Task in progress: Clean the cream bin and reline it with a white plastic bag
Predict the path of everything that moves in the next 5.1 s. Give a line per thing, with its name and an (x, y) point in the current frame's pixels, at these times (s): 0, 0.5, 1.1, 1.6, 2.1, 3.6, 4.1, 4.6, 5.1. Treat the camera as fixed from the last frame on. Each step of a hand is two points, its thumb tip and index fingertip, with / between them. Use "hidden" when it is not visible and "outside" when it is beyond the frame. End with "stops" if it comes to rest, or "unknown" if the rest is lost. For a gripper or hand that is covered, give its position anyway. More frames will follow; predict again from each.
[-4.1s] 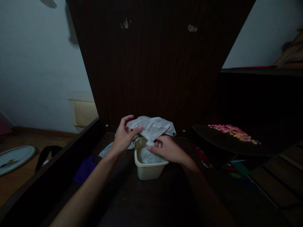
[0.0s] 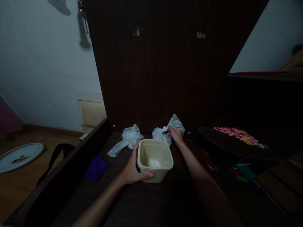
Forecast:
loose white plastic bag: (127, 139) (127, 139) (127, 139) (127, 139) (127, 139) (132, 136) (130, 134) (130, 132) (133, 132)
left hand: (152, 177)/(140, 141) (152, 176)/(140, 142) (152, 176)/(140, 142) (153, 175)/(140, 142) (149, 180)/(140, 141) (130, 127)/(130, 130) (124, 119)/(124, 124) (125, 113)/(124, 115) (127, 117)/(124, 116)
right hand: (168, 126)/(167, 132) (173, 132)/(173, 130) (169, 138)/(165, 136) (157, 168)/(154, 139) (158, 172)/(151, 143) (159, 173)/(152, 140) (158, 169)/(154, 139) (142, 133)/(142, 121) (150, 116)/(150, 118)

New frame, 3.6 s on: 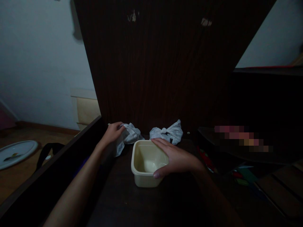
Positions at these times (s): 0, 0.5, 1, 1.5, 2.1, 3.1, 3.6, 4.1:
loose white plastic bag: (127, 136) (124, 134) (123, 133) (126, 132) (130, 133) (139, 120) (135, 114) (144, 172)
left hand: (125, 126)/(125, 130) (118, 117)/(118, 123) (118, 111)/(117, 113) (120, 116)/(117, 114) (112, 116)/(112, 113) (104, 97)/(113, 107) unknown
right hand: (154, 180)/(148, 141) (154, 175)/(150, 139) (137, 133)/(137, 120) (146, 114)/(146, 117) (148, 118)/(154, 116) (175, 104)/(173, 104) (207, 83)/(200, 83) (177, 123)/(174, 123)

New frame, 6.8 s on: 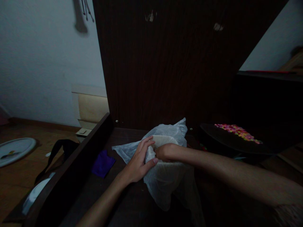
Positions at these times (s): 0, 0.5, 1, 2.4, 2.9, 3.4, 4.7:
cream plastic bin: (166, 163) (167, 163) (168, 165) (180, 172) (180, 172) (180, 172) (169, 160)
loose white plastic bag: (162, 169) (165, 169) (166, 170) (195, 165) (231, 148) (148, 121) (140, 141)
purple cloth: (103, 163) (103, 163) (103, 163) (103, 163) (103, 163) (103, 163) (111, 160)
left hand: (158, 160)/(157, 143) (158, 160)/(157, 145) (159, 168)/(155, 142) (145, 139)/(140, 141) (169, 134)/(158, 110) (127, 126)/(131, 119) (106, 166)/(107, 165)

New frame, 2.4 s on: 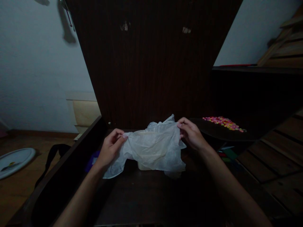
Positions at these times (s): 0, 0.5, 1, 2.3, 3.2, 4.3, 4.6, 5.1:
cream plastic bin: (151, 160) (151, 160) (151, 160) (151, 153) (150, 153) (151, 155) (151, 155) (151, 151)
loose white plastic bag: (149, 147) (145, 127) (126, 119) (121, 135) stops
purple cloth: (92, 161) (92, 161) (92, 161) (98, 156) (90, 151) (156, 135) (158, 135) (165, 132)
left hand: (128, 136)/(125, 137) (148, 129)/(138, 108) (117, 127)/(121, 119) (99, 165)/(101, 164) (83, 148)/(92, 139) (147, 126)/(145, 121) (138, 131)/(136, 124) (147, 168)/(141, 135)
right hand: (176, 125)/(179, 126) (147, 109)/(149, 112) (154, 133)/(151, 123) (159, 160)/(153, 132) (159, 153)/(154, 131) (154, 122)/(155, 124) (156, 122)/(158, 125) (162, 129)/(161, 126)

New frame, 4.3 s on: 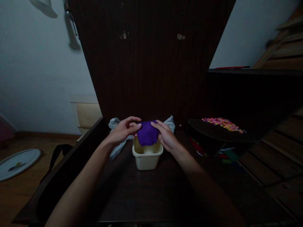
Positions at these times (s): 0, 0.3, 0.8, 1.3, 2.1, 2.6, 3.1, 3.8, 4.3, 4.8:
cream plastic bin: (147, 154) (147, 154) (148, 151) (148, 147) (148, 152) stops
purple cloth: (148, 133) (152, 134) (158, 131) (161, 130) (143, 163) (143, 157) (146, 154) hidden hidden hidden
left hand: (144, 126)/(142, 122) (136, 131)/(134, 124) (145, 167)/(140, 135) (145, 162)/(141, 134) (142, 164)/(140, 140) (145, 168)/(141, 141) (146, 168)/(141, 143) (146, 169)/(141, 144) (145, 168)/(140, 144) (145, 163)/(140, 144)
right hand: (151, 122)/(152, 124) (153, 123)/(155, 126) (158, 129)/(158, 127) (162, 129)/(159, 127) (137, 180)/(137, 166) (133, 184)/(137, 164) (133, 191)/(136, 161) unknown

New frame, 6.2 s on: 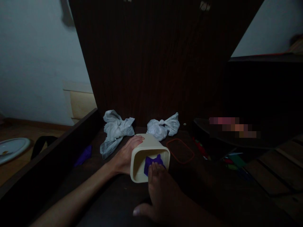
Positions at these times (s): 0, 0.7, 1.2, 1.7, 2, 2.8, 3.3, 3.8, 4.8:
purple cloth: (153, 164) hidden hidden hidden hidden (145, 157) (147, 154) (152, 159) (147, 160)
left hand: (143, 172)/(144, 143) (142, 172)/(143, 144) (142, 172)/(143, 146) (142, 172)/(141, 144) (142, 171)/(140, 143) (140, 167)/(139, 140) (140, 170)/(139, 141) stops
right hand: (132, 215)/(146, 168) (128, 195)/(142, 156) (136, 197)/(142, 157) (125, 195)/(135, 155) (124, 191)/(131, 156) (132, 204)/(133, 160) (141, 182)/(144, 159) (143, 180)/(144, 179) (123, 196)/(132, 160)

